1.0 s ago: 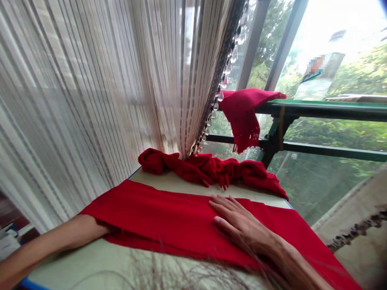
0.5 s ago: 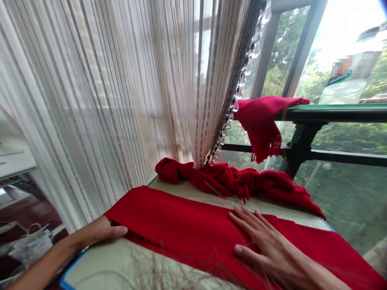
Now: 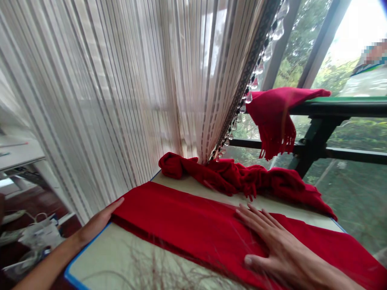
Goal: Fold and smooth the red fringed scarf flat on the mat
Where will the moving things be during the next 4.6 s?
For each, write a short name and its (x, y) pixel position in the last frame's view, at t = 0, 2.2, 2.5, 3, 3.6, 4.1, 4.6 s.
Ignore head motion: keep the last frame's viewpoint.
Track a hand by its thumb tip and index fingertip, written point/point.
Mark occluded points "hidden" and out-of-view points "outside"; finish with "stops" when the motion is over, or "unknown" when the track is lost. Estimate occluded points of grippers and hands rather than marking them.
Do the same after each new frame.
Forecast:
red fringed scarf: (221, 234) (222, 232) (222, 233) (222, 233) (221, 234) (223, 233) (229, 239)
right hand: (246, 262)/(236, 211) (250, 267)/(237, 211) (249, 266)/(237, 211) (251, 267)/(238, 211) (249, 267)/(236, 211) (242, 255)/(230, 216) (253, 221)/(243, 205)

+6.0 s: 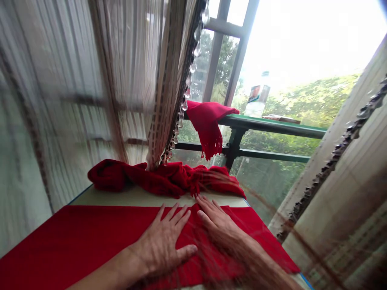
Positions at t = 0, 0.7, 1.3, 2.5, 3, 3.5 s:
red fringed scarf: (166, 243) (168, 243) (162, 228) (162, 235) (163, 230) (161, 232)
left hand: (197, 249)/(193, 214) (197, 255)/(192, 214) (202, 246)/(196, 211) (191, 242)/(192, 212) stops
right hand: (198, 214)/(195, 199) (194, 214)/(198, 200) (199, 214)/(202, 198) (210, 212)/(211, 198) (242, 194)/(242, 193) (244, 193)/(244, 191)

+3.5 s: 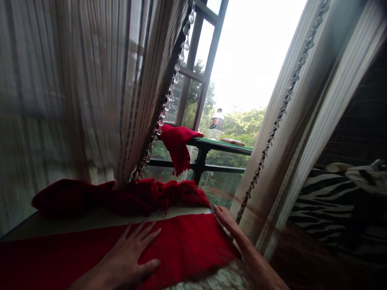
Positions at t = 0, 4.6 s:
red fringed scarf: (127, 258) (141, 259)
left hand: (159, 263)/(160, 231) (139, 248)/(137, 223)

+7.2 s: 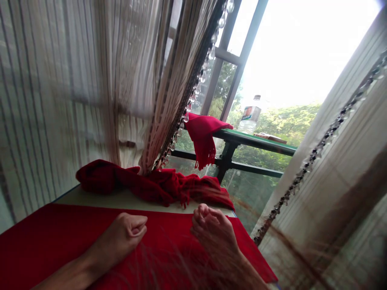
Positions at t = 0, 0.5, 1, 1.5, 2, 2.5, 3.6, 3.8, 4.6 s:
left hand: (142, 226)/(130, 231) (144, 221)/(127, 236) (143, 224)/(127, 234) (158, 245)/(164, 218) (163, 258)/(163, 219) (157, 259)/(157, 216) (151, 252)/(153, 213) (151, 256)/(151, 215) (148, 261)/(157, 225)
right hand: (209, 210)/(205, 214) (208, 209)/(218, 224) (194, 214)/(211, 224) (180, 231)/(182, 217) (169, 250)/(172, 220) (168, 250)/(171, 220) (156, 239)/(159, 215) (154, 250)/(163, 216) (150, 270)/(157, 224)

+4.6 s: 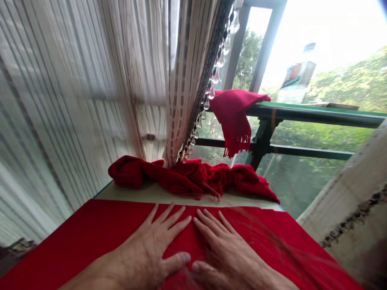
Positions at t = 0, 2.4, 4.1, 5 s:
left hand: (189, 259)/(192, 219) (178, 229)/(183, 230) outside outside

